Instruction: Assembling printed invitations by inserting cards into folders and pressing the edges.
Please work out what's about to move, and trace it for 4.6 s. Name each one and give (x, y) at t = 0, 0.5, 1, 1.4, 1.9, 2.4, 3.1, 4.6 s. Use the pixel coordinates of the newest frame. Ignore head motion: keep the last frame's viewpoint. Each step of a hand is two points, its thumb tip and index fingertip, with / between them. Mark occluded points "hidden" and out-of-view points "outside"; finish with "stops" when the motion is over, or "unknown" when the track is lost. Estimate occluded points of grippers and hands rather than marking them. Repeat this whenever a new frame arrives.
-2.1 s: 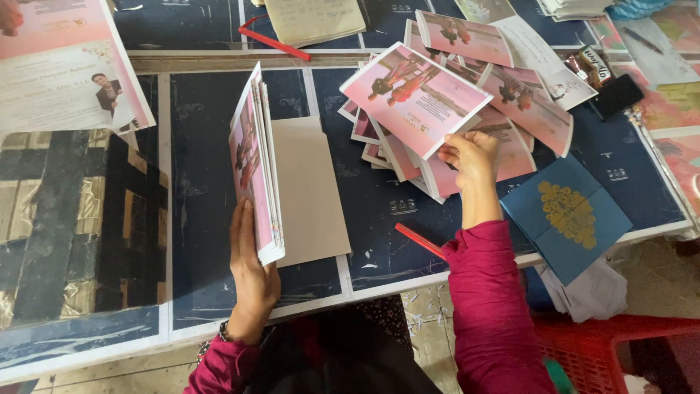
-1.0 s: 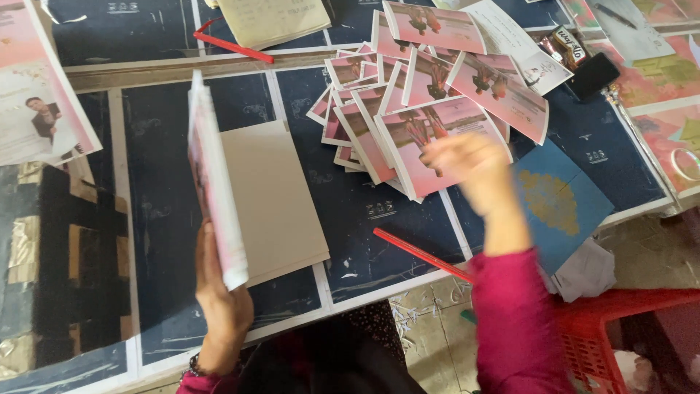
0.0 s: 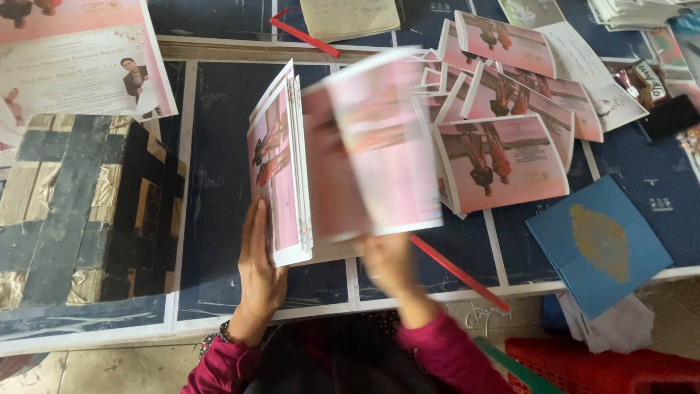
stack of nested pink invitations: (284, 170) (284, 171) (291, 171) (286, 174) (300, 180) (284, 169) (241, 192) (266, 196)
pink invitation card: (501, 162) (501, 162) (485, 166) (454, 156) hidden hidden hidden hidden
pink invitation card: hidden hidden hidden hidden (490, 140) (490, 142) (406, 190) (406, 190)
pink invitation card: hidden hidden hidden hidden hidden hidden (496, 182) (510, 115)
left hand: (295, 254)/(261, 204) (275, 238)/(259, 207) (291, 241)/(263, 208) (276, 239)/(263, 207) (318, 258)/(277, 205) (278, 240)/(255, 208) (232, 265)/(215, 235) (268, 280)/(271, 274)
right hand: (361, 243)/(367, 217) (494, 164)/(499, 155) (536, 166)/(550, 165) (490, 198)/(497, 200) (326, 274)/(315, 261) (531, 143)/(541, 150) (484, 236)/(482, 238) (543, 159)/(545, 164)

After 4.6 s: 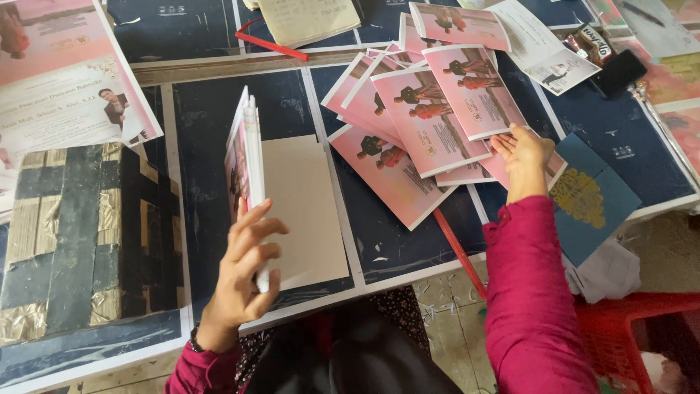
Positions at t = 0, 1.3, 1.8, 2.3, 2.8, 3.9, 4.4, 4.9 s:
stack of nested pink invitations: (260, 195) (244, 198) (241, 199) (243, 198) (239, 199) (249, 199) (244, 196) (239, 199)
pink invitation card: (429, 118) (430, 117) (383, 133) hidden hidden hidden hidden hidden
pink invitation card: (372, 98) (372, 98) (372, 98) (372, 98) (404, 105) hidden hidden hidden
pink invitation card: hidden (516, 148) (516, 148) (516, 148) (516, 148) (502, 144) (491, 115) (490, 109)
left hand: (276, 270)/(277, 265) (261, 275)/(254, 269) (254, 283)/(278, 232) (266, 266)/(262, 259) (266, 268)/(260, 260) (267, 265)/(265, 250) stops
right hand: (509, 125)/(511, 130) (465, 157)/(462, 164) (402, 190)/(403, 191) (454, 147)/(459, 141) (445, 123)/(458, 129) (543, 178)/(546, 185) (526, 154)/(526, 166) (511, 142)/(511, 154)

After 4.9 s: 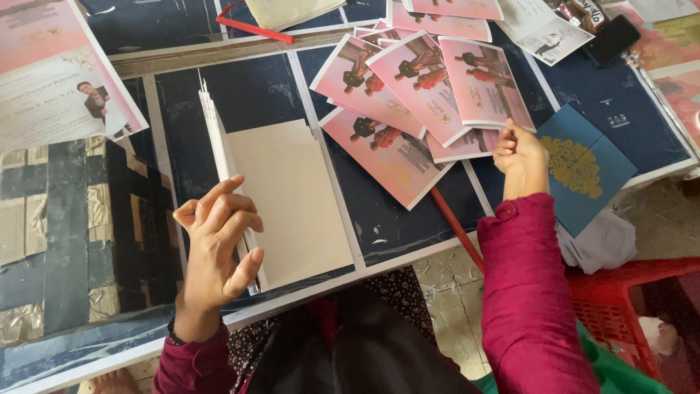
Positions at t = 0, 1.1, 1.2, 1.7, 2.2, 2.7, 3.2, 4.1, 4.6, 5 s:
pink invitation card: (485, 84) (255, 194) (256, 193) hidden hidden hidden hidden hidden hidden hidden
pink invitation card: (418, 85) (418, 85) (431, 89) (420, 102) (254, 192) hidden hidden hidden hidden hidden
pink invitation card: (359, 85) (359, 85) (359, 85) (359, 85) (359, 85) (368, 100) (340, 116) (253, 195) hidden hidden
pink invitation card: hidden hidden hidden (471, 113) (471, 113) (471, 113) (471, 113) (471, 113) (469, 106) (337, 168)
left hand: (262, 252)/(264, 234) (273, 232)/(276, 208) (273, 228)/(275, 211) (270, 232)/(270, 210) (280, 230)/(279, 222) (269, 231)/(270, 219) (265, 231)/(269, 213) (271, 243)/(288, 201) (265, 237)/(243, 229) (282, 234)/(285, 166)
right hand: (507, 118)/(507, 129) (478, 128)/(480, 133) (470, 116)/(471, 128) (411, 137)/(428, 134) (428, 134)/(428, 125) (412, 120)/(419, 116) (384, 135)/(428, 119) (295, 270)/(272, 233) (497, 135)/(502, 131) (350, 230)/(362, 190)

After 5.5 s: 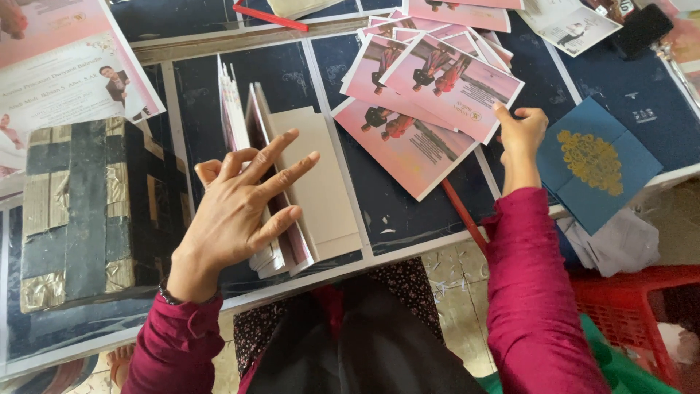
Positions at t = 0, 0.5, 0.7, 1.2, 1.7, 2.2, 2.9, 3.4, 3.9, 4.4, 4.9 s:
stack of nested pink invitations: (246, 170) (248, 168) (252, 166) (264, 170) (241, 172) (233, 178) (239, 179) (243, 181) (240, 184) (253, 183) (271, 187)
pink invitation card: (405, 144) (405, 144) (405, 144) (405, 144) (405, 144) (405, 144) (405, 144) (398, 131) (419, 129) (313, 212) (315, 190)
pink invitation card: (454, 85) (489, 84) (348, 152) hidden hidden hidden hidden hidden hidden hidden hidden
pink invitation card: (372, 71) (372, 71) (372, 71) (372, 71) (372, 71) (412, 84) (269, 210) (290, 216) (290, 222) hidden hidden
left hand: (301, 211)/(317, 156) (284, 206)/(272, 208) (299, 210)/(302, 143) (298, 201)/(300, 185) (258, 208)/(283, 161) (248, 211)/(272, 175) (266, 213)/(296, 158) (257, 208)/(278, 196) (267, 215)/(258, 203) (292, 203)/(296, 199) (313, 212)/(338, 194)
right hand: (498, 101)/(515, 112) (516, 132)/(537, 132) (363, 228)/(381, 190) (357, 241)/(362, 220) (467, 130)/(467, 119) (446, 105)/(450, 89) (444, 166)/(468, 152) (454, 154)/(480, 152) (480, 154)/(488, 141) (349, 317)/(353, 317) (319, 321)/(307, 299)

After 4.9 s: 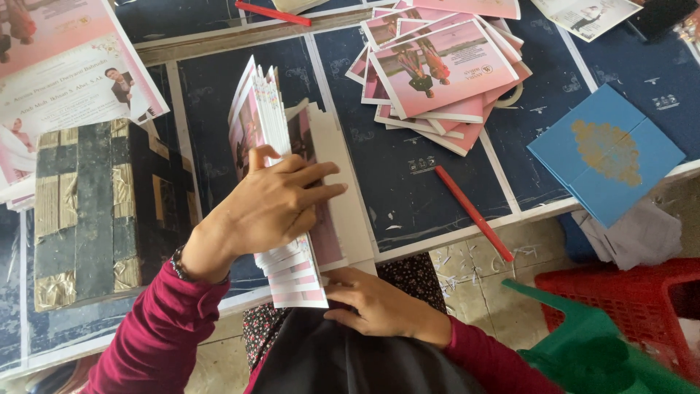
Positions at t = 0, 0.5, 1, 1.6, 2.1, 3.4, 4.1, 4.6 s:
stack of nested pink invitations: (273, 184) (254, 179) (227, 185) (230, 178) (238, 173) (248, 171) (259, 169) (256, 169)
pink invitation card: (443, 68) (443, 68) (447, 63) (446, 71) (268, 151) hidden hidden hidden
pink invitation card: hidden hidden hidden hidden (448, 43) (292, 187) (314, 156) (305, 168)
pink invitation card: hidden hidden hidden hidden hidden (439, 52) (439, 62) (446, 110)
left hand: (316, 207)/(341, 189) (269, 190)/(265, 198) (231, 197)/(240, 209) (237, 198)/(258, 187) (255, 194)/(302, 164) (291, 196)/(312, 158) (284, 193)/(307, 169) (279, 197)/(300, 177)
right hand: (324, 317)/(312, 295) (360, 258)/(350, 230) (487, 68)/(510, 55) (479, 102)/(482, 88) (295, 292)/(298, 241) (307, 295)/(290, 251) (434, 57)/(453, 11) (493, 111)/(511, 115)

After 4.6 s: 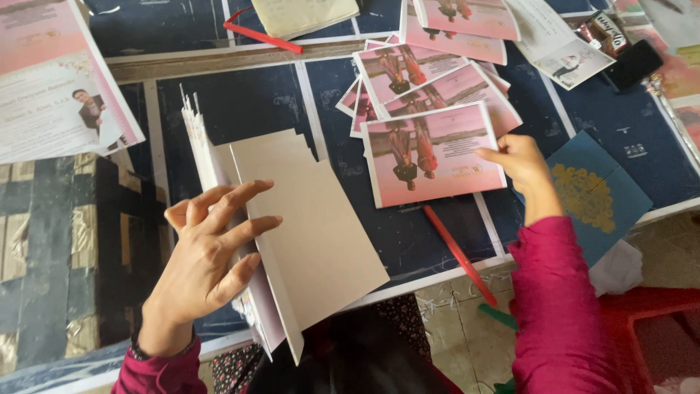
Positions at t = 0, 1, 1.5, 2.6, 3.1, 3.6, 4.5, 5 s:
stack of nested pink invitations: (235, 221) (234, 239) (240, 235) (234, 240) (237, 235) (232, 216) (225, 241) (223, 239)
red folding stick: (459, 255) (450, 245) (533, 155) (545, 172) stops
pink invitation card: (454, 96) (454, 96) (454, 96) (413, 158) hidden hidden hidden hidden
pink invitation card: (405, 68) (405, 68) (405, 68) (405, 68) (405, 68) (417, 73) (445, 132) (467, 132)
left hand: (259, 256)/(283, 228) (251, 257)/(250, 261) (254, 260)/(253, 256) (248, 261)/(268, 209) (250, 257)/(251, 245) (247, 250)/(251, 244) (236, 263)/(242, 252) (240, 264)/(250, 246)
right hand: (478, 152)/(495, 157) (438, 265)/(462, 238) (534, 161)/(545, 154) (438, 223)/(438, 235) (359, 226)/(356, 223) (447, 83)/(487, 65) (468, 149)/(517, 145) (517, 140)/(526, 136)

